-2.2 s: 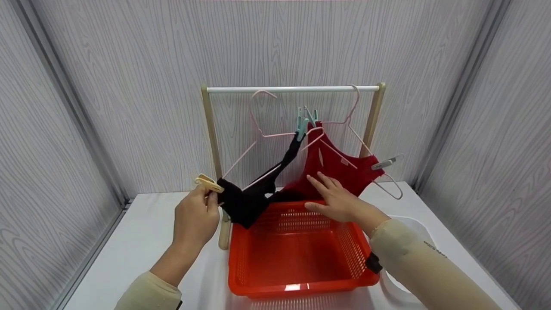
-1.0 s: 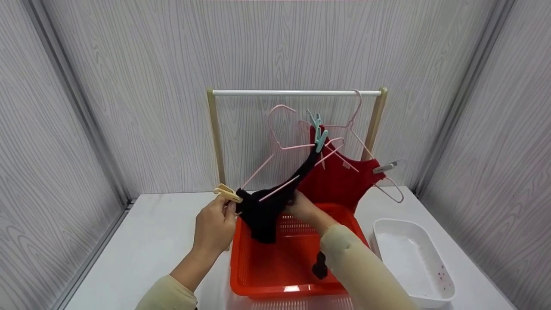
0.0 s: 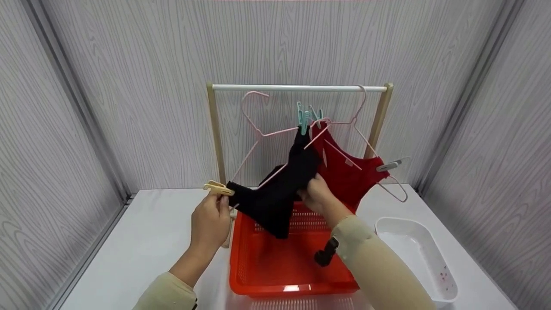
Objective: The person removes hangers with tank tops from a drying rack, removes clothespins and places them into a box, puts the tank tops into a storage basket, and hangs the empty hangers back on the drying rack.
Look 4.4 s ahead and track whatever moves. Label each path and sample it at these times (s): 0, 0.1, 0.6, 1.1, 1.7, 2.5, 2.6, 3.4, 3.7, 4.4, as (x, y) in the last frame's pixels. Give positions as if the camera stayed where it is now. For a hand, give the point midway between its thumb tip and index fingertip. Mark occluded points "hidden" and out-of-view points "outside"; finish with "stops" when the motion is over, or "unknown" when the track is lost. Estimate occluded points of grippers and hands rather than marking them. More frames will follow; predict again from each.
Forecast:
black tank top: (277, 196) (279, 195) (288, 192) (288, 199) (282, 207) (281, 207) (281, 207) (283, 189) (286, 184) (288, 203)
teal clothespin: (304, 120) (301, 117) (303, 109) (307, 111) (310, 117) (310, 116) (309, 115) (304, 114) (302, 109) (301, 110)
right hand: (295, 165) (299, 161) (312, 155) (301, 174) (290, 207) (286, 207) unknown

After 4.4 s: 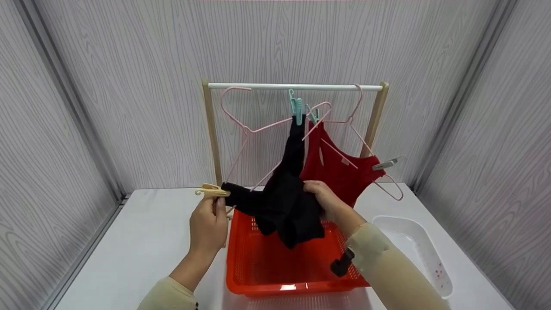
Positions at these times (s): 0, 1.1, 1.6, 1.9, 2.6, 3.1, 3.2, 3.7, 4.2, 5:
pink wire hanger: (250, 133) (255, 139) (258, 140) (259, 141) (259, 142) (256, 144) (257, 145) (260, 146) stops
black tank top: (285, 201) (277, 220) (279, 221) (280, 222) (281, 221) (279, 225) (280, 226) (279, 230) stops
teal clothespin: (297, 108) (301, 116) (304, 118) (306, 119) (304, 120) (303, 122) (304, 123) (306, 124) (305, 125) (306, 129)
right hand: (295, 185) (291, 219) (294, 200) (292, 201) (294, 189) (301, 201) (302, 205) (302, 227) (308, 232) (309, 205)

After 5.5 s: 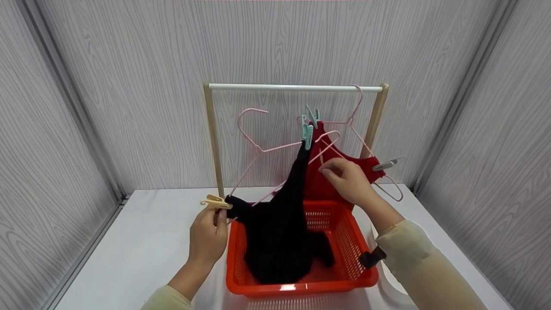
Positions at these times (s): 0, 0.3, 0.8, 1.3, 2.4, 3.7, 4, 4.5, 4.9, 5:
pink wire hanger: (261, 152) (263, 155) (269, 161) (273, 166) (272, 168) (270, 170) stops
teal clothespin: (307, 134) (310, 138) (317, 149) (318, 155) (319, 157) (330, 152) (346, 156) (374, 164) (396, 172) (404, 175)
left hand: (222, 205) (223, 207) (224, 209) (224, 211) (223, 212) (223, 213) (221, 214) stops
right hand: (319, 168) (323, 147) (325, 133) (313, 143) (314, 148) (327, 143) (340, 148) (369, 158) (393, 165) (401, 168)

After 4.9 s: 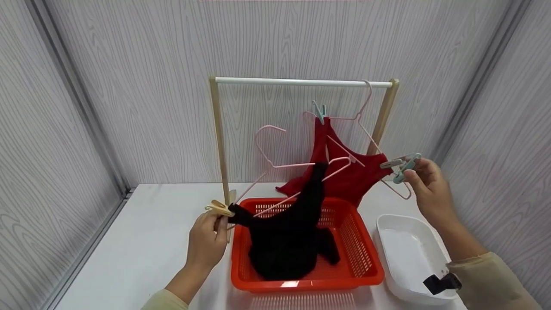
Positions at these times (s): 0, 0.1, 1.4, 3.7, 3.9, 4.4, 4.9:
teal clothespin: (405, 170) (414, 172) (416, 220) hidden (403, 259) stops
right hand: (402, 162) (410, 166) (406, 209) unknown

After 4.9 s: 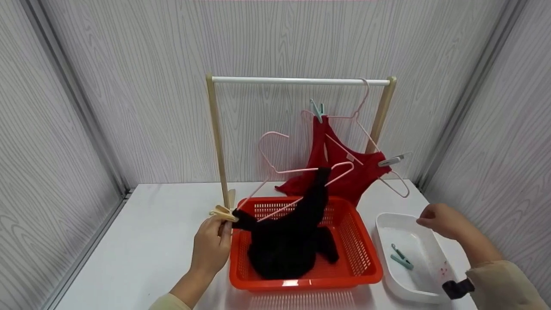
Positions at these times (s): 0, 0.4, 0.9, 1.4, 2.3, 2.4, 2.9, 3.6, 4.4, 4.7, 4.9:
pink wire hanger: (275, 172) (275, 173) (275, 172) (278, 174) (279, 174) (279, 174) (281, 175) (283, 175) (287, 177) stops
black tank top: (286, 240) (286, 240) (286, 240) (287, 240) (286, 241) (286, 241) (286, 242) (281, 248) (278, 253) (276, 256) (276, 257)
right hand: (415, 217) (425, 196) (417, 188) (389, 180) (329, 182) (324, 183) (292, 188) (255, 196) (227, 205) (226, 211) (226, 213)

